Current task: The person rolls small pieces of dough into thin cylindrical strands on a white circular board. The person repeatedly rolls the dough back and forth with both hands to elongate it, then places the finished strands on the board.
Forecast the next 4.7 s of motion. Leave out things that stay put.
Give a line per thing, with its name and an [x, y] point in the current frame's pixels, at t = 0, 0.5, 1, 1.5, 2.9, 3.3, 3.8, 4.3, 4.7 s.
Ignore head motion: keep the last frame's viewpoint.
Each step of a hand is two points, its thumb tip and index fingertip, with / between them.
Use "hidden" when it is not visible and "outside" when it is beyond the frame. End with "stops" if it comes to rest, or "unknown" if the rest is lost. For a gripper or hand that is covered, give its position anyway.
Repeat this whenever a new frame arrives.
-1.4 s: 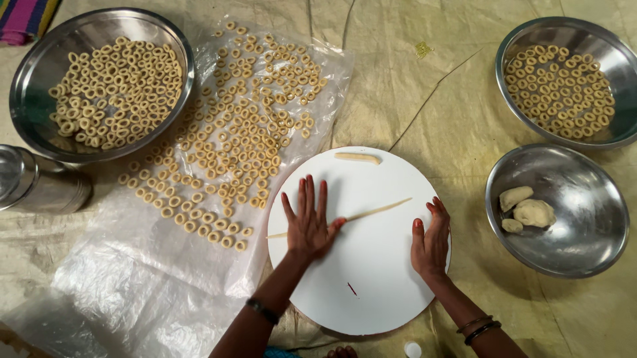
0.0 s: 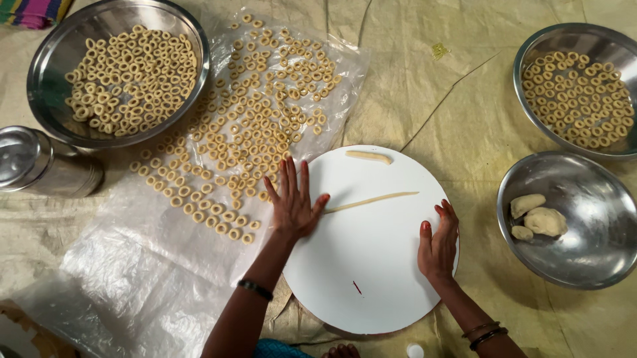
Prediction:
long thin dough strand: [346, 206] [345, 203] [348, 227] [345, 196] [343, 220] [345, 224] [343, 209] [345, 220] [343, 204]
left hand: [329, 194]/[303, 161] [326, 188]/[302, 155] [339, 230]/[319, 191] [359, 172]/[331, 141] [398, 189]/[371, 156] [409, 207]/[385, 170] [407, 171]/[381, 136] [431, 213]/[417, 173] [427, 176]/[407, 140]

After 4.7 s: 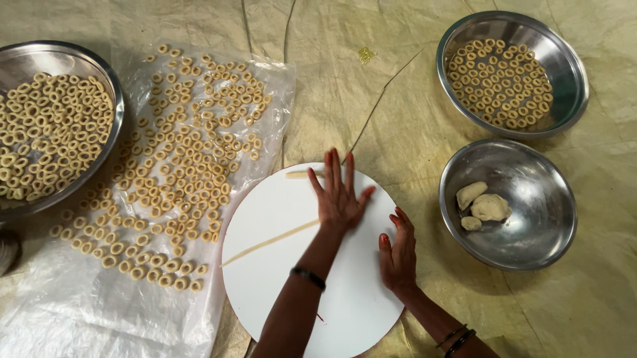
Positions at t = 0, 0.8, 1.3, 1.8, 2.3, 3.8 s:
long thin dough strand: [297, 230] [297, 240] [295, 232] [304, 253] [299, 230] [297, 232]
left hand: [374, 188]/[350, 155] [358, 210]/[332, 176] [345, 188]/[316, 158] [353, 243]/[327, 205] [321, 211]/[291, 181] [265, 214]/[244, 194]

